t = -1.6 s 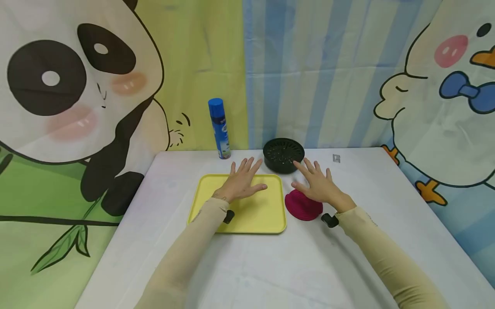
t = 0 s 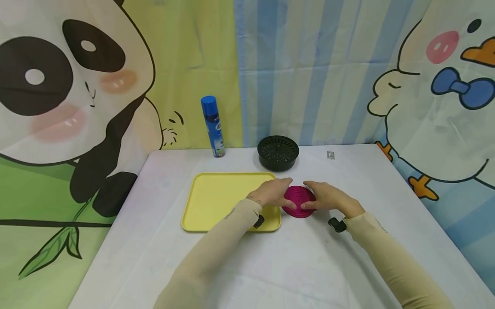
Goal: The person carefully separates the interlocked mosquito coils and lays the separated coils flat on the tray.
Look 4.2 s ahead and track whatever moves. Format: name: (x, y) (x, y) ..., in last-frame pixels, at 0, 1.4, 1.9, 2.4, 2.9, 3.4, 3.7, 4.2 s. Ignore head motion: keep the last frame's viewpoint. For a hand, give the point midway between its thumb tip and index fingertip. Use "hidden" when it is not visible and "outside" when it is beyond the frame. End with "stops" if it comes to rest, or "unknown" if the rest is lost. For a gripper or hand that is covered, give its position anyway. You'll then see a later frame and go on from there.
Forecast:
left hand: (293, 194) (300, 204) (300, 206) (301, 206) (303, 205) stops

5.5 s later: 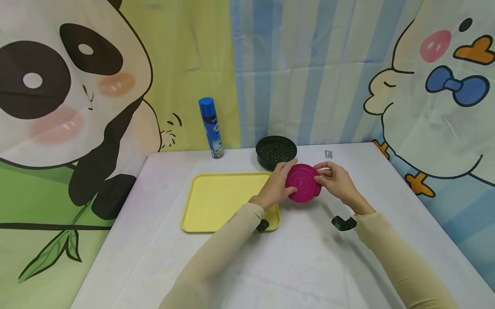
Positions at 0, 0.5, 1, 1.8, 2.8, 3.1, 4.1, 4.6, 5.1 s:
magenta spiral mosquito coil: (302, 183) (300, 174) (300, 167) (295, 168) stops
magenta spiral mosquito coil: (304, 183) (301, 174) (301, 166) (297, 168) stops
left hand: (296, 175) (286, 166) (282, 167) (277, 169) stops
right hand: (314, 174) (315, 166) (316, 160) (311, 164) (313, 167) stops

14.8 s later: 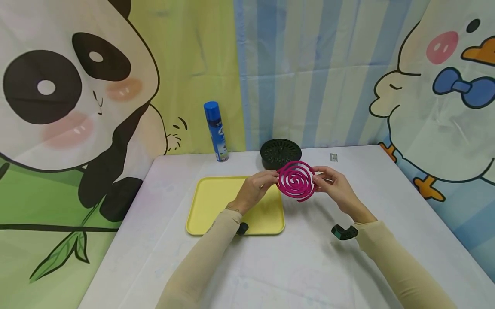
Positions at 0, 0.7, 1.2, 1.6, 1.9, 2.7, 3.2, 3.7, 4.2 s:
magenta spiral mosquito coil: (297, 181) (299, 184) (301, 180) (302, 175) stops

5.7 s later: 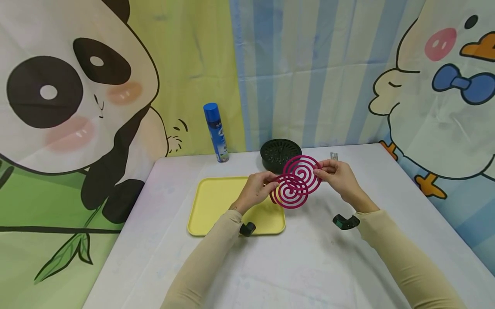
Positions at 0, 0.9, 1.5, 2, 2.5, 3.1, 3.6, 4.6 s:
magenta spiral mosquito coil: (289, 191) (288, 191) (286, 191) (285, 191) (284, 193) (284, 192) (281, 192) (279, 190)
left hand: (277, 182) (274, 183) (273, 183) (272, 183) (272, 183) (271, 184) (269, 185) (266, 183)
right hand: (314, 170) (318, 168) (320, 167) (319, 167) (320, 167) (320, 167) (324, 167) (325, 167)

